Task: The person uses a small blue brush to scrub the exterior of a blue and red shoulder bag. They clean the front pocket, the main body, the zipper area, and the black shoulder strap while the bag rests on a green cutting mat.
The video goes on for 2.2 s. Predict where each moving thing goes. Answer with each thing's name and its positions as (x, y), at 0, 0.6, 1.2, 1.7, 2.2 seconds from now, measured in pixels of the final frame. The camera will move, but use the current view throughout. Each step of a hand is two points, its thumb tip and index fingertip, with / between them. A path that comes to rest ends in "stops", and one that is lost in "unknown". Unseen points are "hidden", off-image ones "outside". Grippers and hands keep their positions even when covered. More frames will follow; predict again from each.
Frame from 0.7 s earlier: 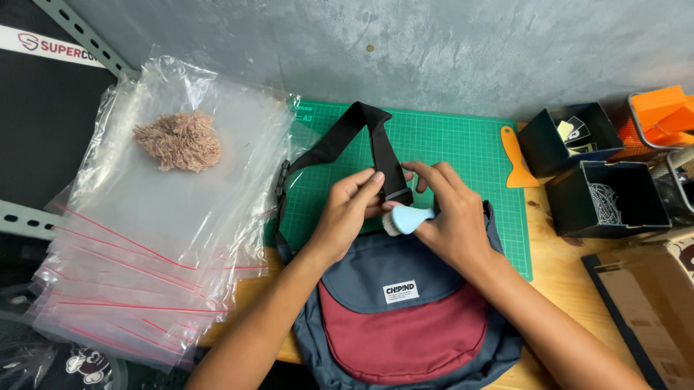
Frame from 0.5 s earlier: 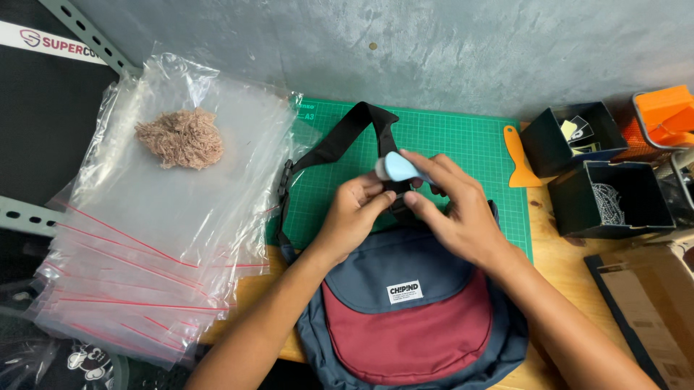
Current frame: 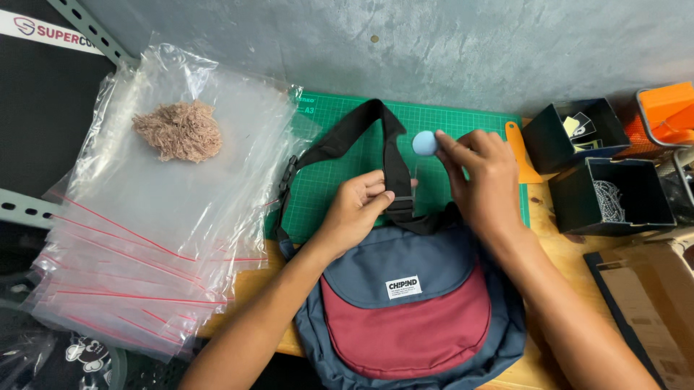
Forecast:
small light blue brush: (428, 144) (416, 151) (408, 192) (430, 184) (427, 186)
black shoulder bag strap: (394, 157) (406, 176) (387, 149) (384, 143) (378, 154)
left hand: (399, 192)/(410, 171) (401, 216)/(397, 165) (392, 178)/(396, 173) (384, 168)/(354, 139) (377, 170)/(375, 158)
right hand: (440, 150)/(435, 139) (424, 157)/(420, 142) (396, 203)/(412, 178) (418, 189)/(410, 162) (418, 190)/(410, 159)

